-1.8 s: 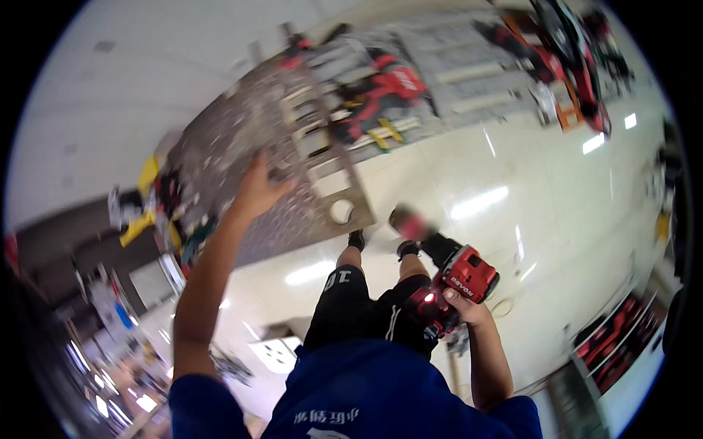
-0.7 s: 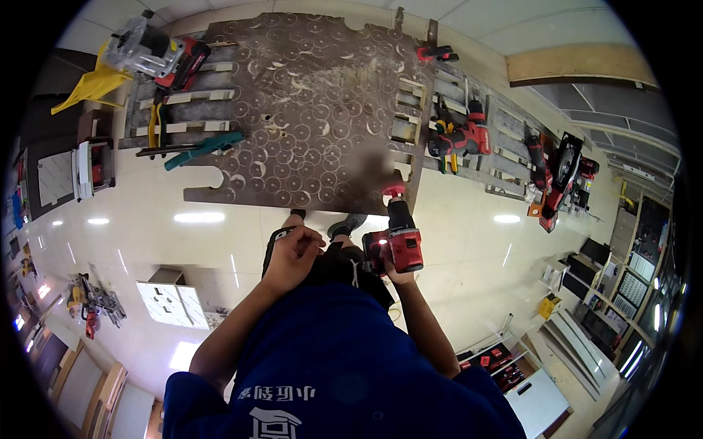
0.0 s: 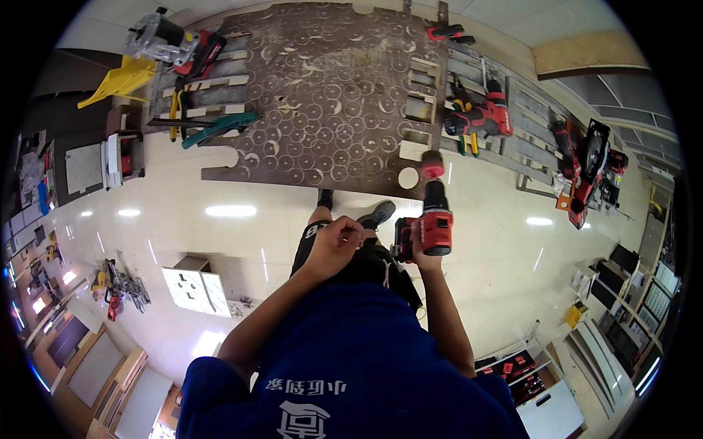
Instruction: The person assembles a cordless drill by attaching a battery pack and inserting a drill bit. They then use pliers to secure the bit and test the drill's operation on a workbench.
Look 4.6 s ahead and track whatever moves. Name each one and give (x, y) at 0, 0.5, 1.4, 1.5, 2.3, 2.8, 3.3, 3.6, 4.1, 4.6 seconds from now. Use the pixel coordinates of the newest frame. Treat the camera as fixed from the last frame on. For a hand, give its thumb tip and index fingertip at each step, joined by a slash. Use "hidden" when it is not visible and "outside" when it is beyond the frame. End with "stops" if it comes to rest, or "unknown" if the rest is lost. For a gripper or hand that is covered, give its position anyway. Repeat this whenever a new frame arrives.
red cordless drill with hole saw: (434, 227) (439, 225) (442, 221) (444, 222) (461, 251) (428, 245) (313, 252) (293, 281) (303, 296) (301, 289)
left hand: (357, 235)/(358, 231) (347, 184)/(353, 184) (348, 184)/(355, 183) (349, 184)/(356, 183) (361, 203)/(361, 200) (400, 300)/(419, 218) (344, 278)/(347, 238) (307, 280)/(330, 252) (321, 287)/(331, 272) (310, 276)/(319, 260)
right hand: (411, 227)/(412, 227) (414, 227)/(416, 228) (422, 222)/(422, 232) (422, 222)/(422, 233) (442, 268)/(446, 229) (382, 260)/(394, 232) (432, 274)/(422, 253) (446, 263)/(447, 244) (474, 305)/(457, 268) (473, 306)/(453, 267)

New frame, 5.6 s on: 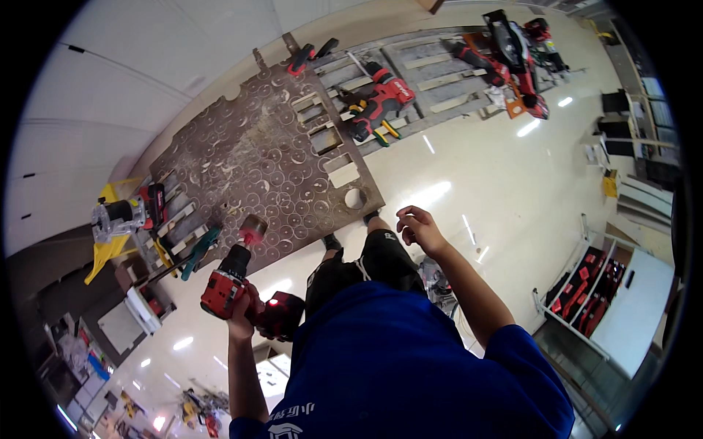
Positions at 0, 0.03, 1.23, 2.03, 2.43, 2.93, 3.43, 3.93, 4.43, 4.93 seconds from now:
red cordless drill with hole saw: (228, 290) (227, 287) (334, 243) (331, 242) (343, 238) (344, 238) (350, 239) (349, 243) (351, 242) (355, 243)
left hand: (245, 295)/(249, 284) (243, 295)/(248, 282) (348, 254)/(339, 241) (344, 258)/(335, 243) (355, 252)/(345, 240) (358, 252)/(347, 241) (363, 252)/(352, 239) (362, 255)/(348, 241) (365, 255)/(353, 241) (369, 256)/(357, 239)
right hand: (404, 218)/(401, 216) (404, 213)/(400, 211) (386, 195)/(379, 190) (395, 199)/(387, 194) (390, 205)/(382, 200) (388, 216)/(380, 211) (392, 214)/(385, 210) (392, 216)/(383, 210) (394, 215)/(386, 208) (421, 217)/(416, 205)

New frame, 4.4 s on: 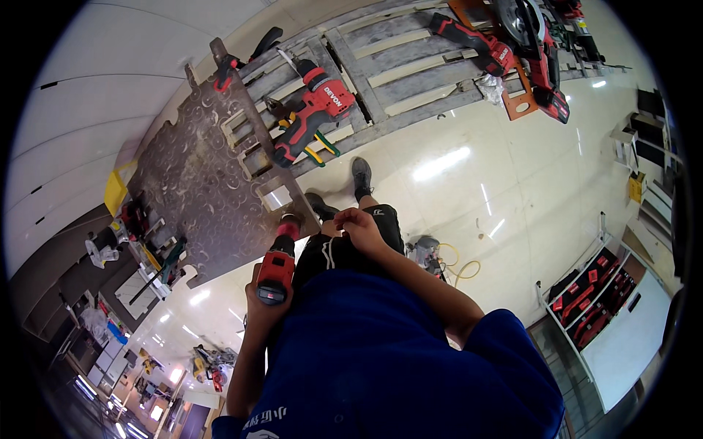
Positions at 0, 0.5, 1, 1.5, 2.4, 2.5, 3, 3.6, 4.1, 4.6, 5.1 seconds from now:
red cordless drill with hole saw: (277, 271) (277, 276) (277, 277) (279, 267) (282, 268) (281, 267) (279, 266) (275, 261) (274, 257) (274, 258) (273, 275)
right hand: (345, 227)/(336, 219) (377, 228)/(372, 215) (327, 234)/(325, 229) (324, 226)/(322, 224) (325, 226)/(324, 223) (325, 227)/(324, 223) (325, 227)/(323, 222) (324, 227)/(321, 225) (328, 231)/(322, 225) (334, 230)/(327, 226) (340, 224)/(335, 222)

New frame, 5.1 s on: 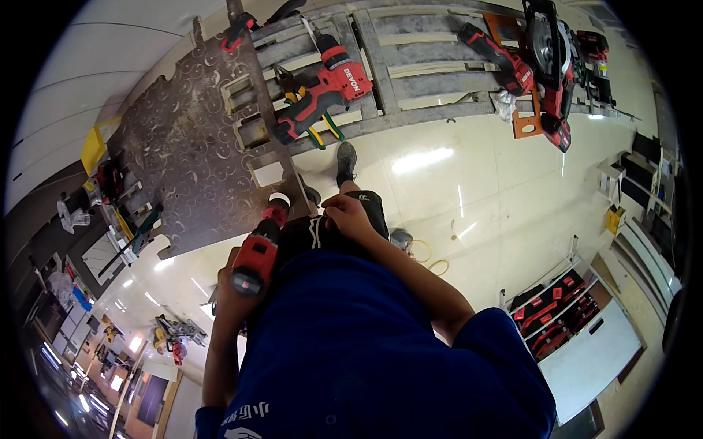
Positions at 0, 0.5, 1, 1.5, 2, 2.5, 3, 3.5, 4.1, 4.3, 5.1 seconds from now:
red cordless drill with hole saw: (256, 258) (238, 331) (239, 338) (225, 347) (227, 345) (217, 351) (222, 349) (221, 346) (226, 349) (223, 351) (232, 347)
left hand: (267, 274)/(255, 254) (250, 321)/(233, 309) (247, 330)/(230, 315) (234, 340)/(215, 325) (231, 339)/(216, 325) (218, 342)/(205, 333) (227, 339)/(216, 327) (227, 338)/(218, 321) (226, 344)/(213, 331) (223, 344)/(210, 330) (231, 342)/(221, 321)
right hand: (327, 209)/(322, 207) (266, 254)/(253, 243) (248, 301)/(224, 271) (227, 319)/(201, 291) (198, 313)/(203, 295) (189, 307)/(236, 292) (197, 313)/(241, 298) (202, 315)/(246, 298) (240, 278)/(262, 296) (234, 285)/(257, 299) (244, 307)/(262, 291)

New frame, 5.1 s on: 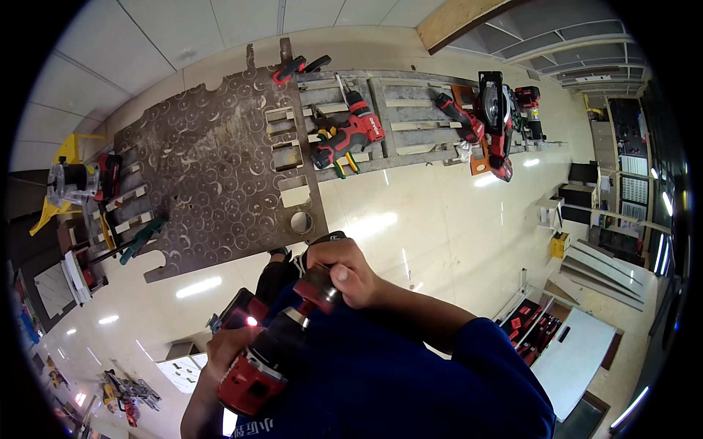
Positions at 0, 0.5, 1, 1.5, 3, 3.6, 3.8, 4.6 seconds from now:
red cordless drill with hole saw: (265, 360) (178, 316) (178, 259) (158, 252) (139, 348) (145, 364) (146, 354) (168, 321)
left hand: (261, 355)/(253, 330) (198, 319)/(198, 320) (193, 277)/(186, 260) (165, 279)/(157, 265) (150, 362)/(142, 334) (152, 369)/(147, 349) (155, 360)/(152, 341) (180, 328)/(174, 302)
right hand: (339, 266)/(322, 277) (438, 308)/(435, 305) (518, 254)/(511, 235) (567, 304)/(558, 290) (302, 211)/(299, 202) (224, 249)/(214, 239) (292, 212)/(286, 199) (331, 175)/(334, 167)

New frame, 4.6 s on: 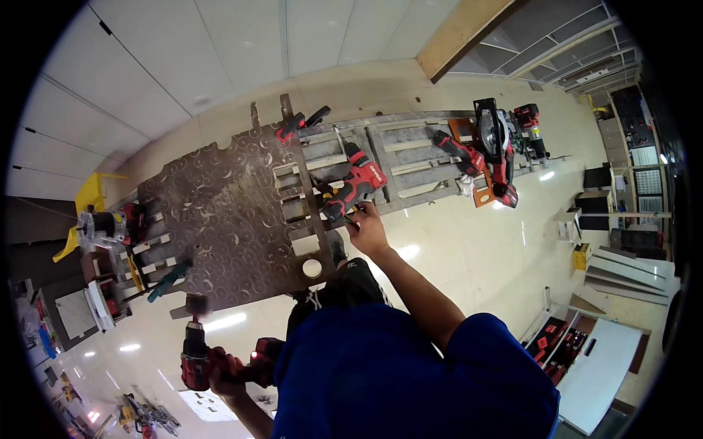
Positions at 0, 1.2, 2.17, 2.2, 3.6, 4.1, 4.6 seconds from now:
red cordless drill with hole saw: (202, 363) (209, 361) (222, 393) (222, 393) (248, 396) (224, 404) (226, 400)
yellow and green handled snips: (349, 219) (314, 299) (256, 298) (256, 298) (317, 318) (309, 344) (303, 335)
left hand: (214, 369)/(208, 347) (226, 368)/(228, 348) (242, 396)/(232, 379) (242, 397)/(232, 380) (248, 401)/(250, 378) (257, 384)/(257, 359) (254, 388)/(252, 363)
right hand: (348, 225)/(350, 217) (344, 314)/(329, 310) (307, 294)/(279, 293) (308, 295)/(279, 293) (346, 338)/(323, 327) (352, 358)/(313, 355) (344, 358)/(304, 356)

